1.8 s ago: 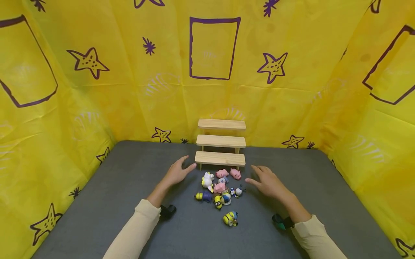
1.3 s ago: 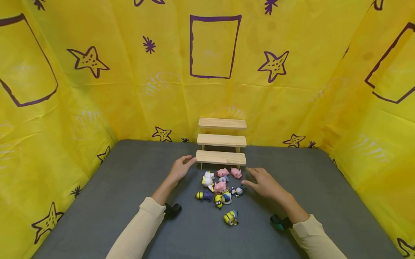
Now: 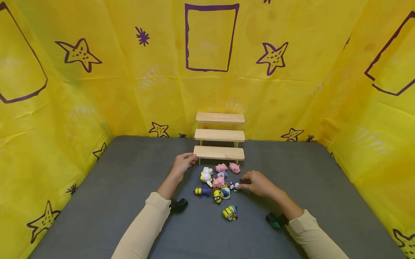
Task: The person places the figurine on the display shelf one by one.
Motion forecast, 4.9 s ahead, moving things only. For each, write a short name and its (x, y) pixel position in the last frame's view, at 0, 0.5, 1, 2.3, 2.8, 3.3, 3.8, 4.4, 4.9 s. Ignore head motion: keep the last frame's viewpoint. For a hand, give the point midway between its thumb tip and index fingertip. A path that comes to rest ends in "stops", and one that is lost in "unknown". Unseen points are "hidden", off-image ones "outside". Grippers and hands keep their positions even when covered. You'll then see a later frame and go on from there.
small dark-haired figurine: (235, 186) (236, 187) (236, 186) (239, 160) (231, 151) (221, 146) (210, 144) (204, 146) (204, 147)
right hand: (237, 187) (236, 187) (237, 185) (237, 163) (228, 152) (217, 145) (206, 145) (200, 146) (199, 146)

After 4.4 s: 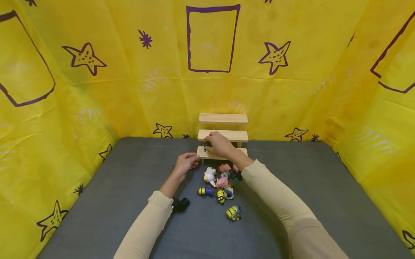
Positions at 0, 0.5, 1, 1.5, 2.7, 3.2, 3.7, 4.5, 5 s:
small brown and pale green figurine: (230, 193) (230, 193) (230, 193) (230, 193) (230, 193) (230, 192) (231, 193) (232, 177) (230, 156)
right hand: (202, 146) (202, 147) (208, 147) (219, 178) (226, 187) (227, 193) (227, 196) (230, 180) (228, 159)

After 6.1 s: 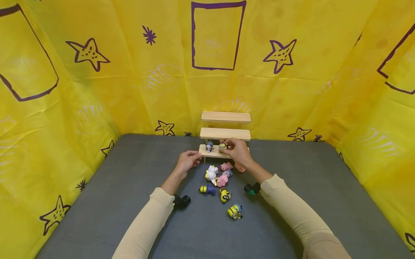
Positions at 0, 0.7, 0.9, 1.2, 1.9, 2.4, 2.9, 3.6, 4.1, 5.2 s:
yellow minion figurine with light blue overalls: (235, 212) (235, 212) (235, 212) (235, 212) (235, 212) (235, 212) (235, 211) (234, 201) (233, 174) (240, 150)
right hand: (220, 148) (223, 147) (227, 152) (229, 169) (229, 205) (231, 215) (232, 215) (230, 203) (230, 177) (238, 151)

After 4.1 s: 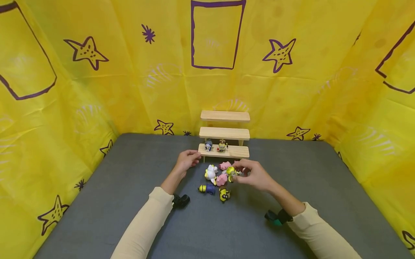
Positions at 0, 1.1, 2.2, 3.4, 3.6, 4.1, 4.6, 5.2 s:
yellow minion figurine with light blue overalls: (233, 173) (240, 150) (237, 148) stops
right hand: (230, 176) (238, 151) (236, 148) (236, 148) (236, 148) (242, 151) (248, 157) (243, 166)

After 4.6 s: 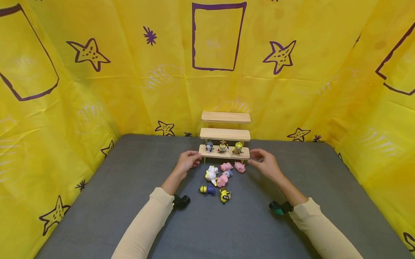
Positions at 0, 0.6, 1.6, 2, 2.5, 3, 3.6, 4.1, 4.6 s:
pink pig figurine: (239, 167) (239, 167) (241, 169) (242, 172) (241, 173) (242, 173) (242, 172) (238, 165) (233, 148)
right hand: (248, 158) (243, 167) (241, 173) (241, 174) (238, 175) (238, 176) (239, 175) (234, 167) (229, 151)

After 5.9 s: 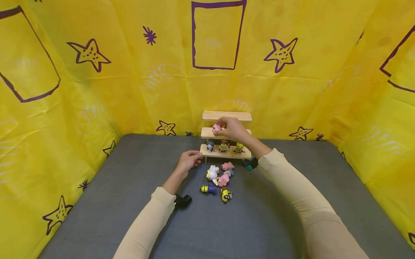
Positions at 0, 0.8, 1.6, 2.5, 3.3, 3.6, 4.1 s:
pink pig figurine: (224, 180) (224, 180) (224, 180) (224, 181) (230, 187) (232, 188) (234, 187)
right hand: (212, 130) (207, 131) (215, 134) (219, 180) (228, 188) stops

